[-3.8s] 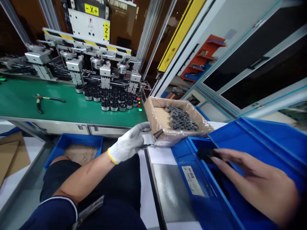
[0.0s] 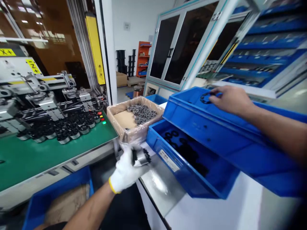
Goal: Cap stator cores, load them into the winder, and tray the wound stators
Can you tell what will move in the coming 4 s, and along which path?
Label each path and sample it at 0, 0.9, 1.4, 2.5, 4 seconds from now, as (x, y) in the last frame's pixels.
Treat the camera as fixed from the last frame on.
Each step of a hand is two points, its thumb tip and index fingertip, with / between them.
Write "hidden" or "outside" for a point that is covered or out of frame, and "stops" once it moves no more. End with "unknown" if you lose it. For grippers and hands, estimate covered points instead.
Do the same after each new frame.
silver cylindrical stator core: (140, 158) (119, 156) (118, 158) (117, 158) (133, 148)
black plastic stator end cap: (146, 156) (114, 159) (113, 160) hidden hidden
black plastic stator end cap: hidden (126, 158) (125, 159) (123, 158) (131, 151)
left hand: (146, 170)/(140, 151) (133, 172)/(124, 141) (131, 173)/(124, 143) (129, 167)/(125, 146) (138, 156)/(134, 142)

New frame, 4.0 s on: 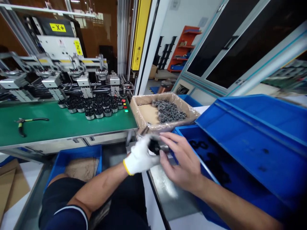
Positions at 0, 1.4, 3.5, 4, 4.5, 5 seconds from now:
silver cylindrical stator core: (154, 144) (143, 158) hidden hidden hidden hidden
black plastic stator end cap: (154, 146) (143, 151) hidden hidden hidden hidden
silver cylindrical stator core: hidden hidden hidden (152, 109) (121, 127) (129, 141)
black plastic stator end cap: hidden hidden hidden hidden (200, 141) (150, 155)
left hand: (158, 154)/(157, 138) (150, 176)/(148, 147) unknown
right hand: (162, 151)/(159, 138) (149, 158)/(145, 151) unknown

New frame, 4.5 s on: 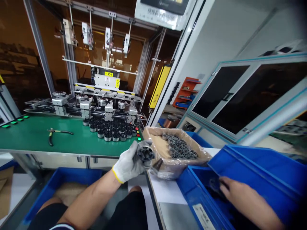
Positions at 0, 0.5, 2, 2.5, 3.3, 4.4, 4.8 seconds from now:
silver cylindrical stator core: (145, 154) (151, 168) (157, 181) (156, 178) (177, 201) (149, 178) (152, 185)
black plastic stator end cap: (215, 186) (170, 187) (163, 186) (160, 181) hidden hidden (146, 183)
left hand: (138, 139)/(149, 141) (156, 183)/(156, 156) (172, 204)/(170, 173) (163, 177)/(164, 165) (190, 224)/(186, 202) (146, 172)/(154, 164) (168, 216)/(160, 171)
right hand: (220, 176)/(218, 177) (176, 183)/(173, 178) (168, 194)/(168, 182) (168, 187)/(164, 175) unknown

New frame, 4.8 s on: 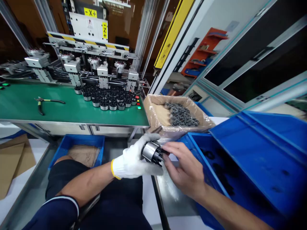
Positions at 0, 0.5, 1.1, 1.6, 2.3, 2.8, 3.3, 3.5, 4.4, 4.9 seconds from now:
silver cylindrical stator core: (150, 151) (151, 150) (149, 148) (151, 150) (150, 150) (151, 154) (152, 154) (151, 154) (156, 155) (159, 156)
black plastic stator end cap: (144, 149) (145, 148) (144, 147) (145, 150) (144, 151) (145, 156) hidden hidden hidden (155, 162)
black plastic stator end cap: (158, 157) (160, 155) (158, 153) (158, 156) (158, 158) (157, 161) (159, 160) (158, 161) (162, 154) (163, 151)
left hand: (163, 177)/(160, 138) (165, 172)/(159, 136) (160, 166)/(157, 136) (156, 173)/(157, 138) (157, 166)/(157, 139) (157, 171)/(159, 143) (159, 170)/(160, 143) (154, 170)/(158, 144) unknown
right hand: (166, 154)/(162, 149) (165, 162)/(164, 147) (164, 161)/(162, 147) (166, 155)/(165, 154) (166, 158)/(164, 156) (166, 161)/(165, 159) (166, 158)/(165, 156) (167, 158)/(168, 157) (173, 153)/(172, 146) (160, 161)/(164, 151)

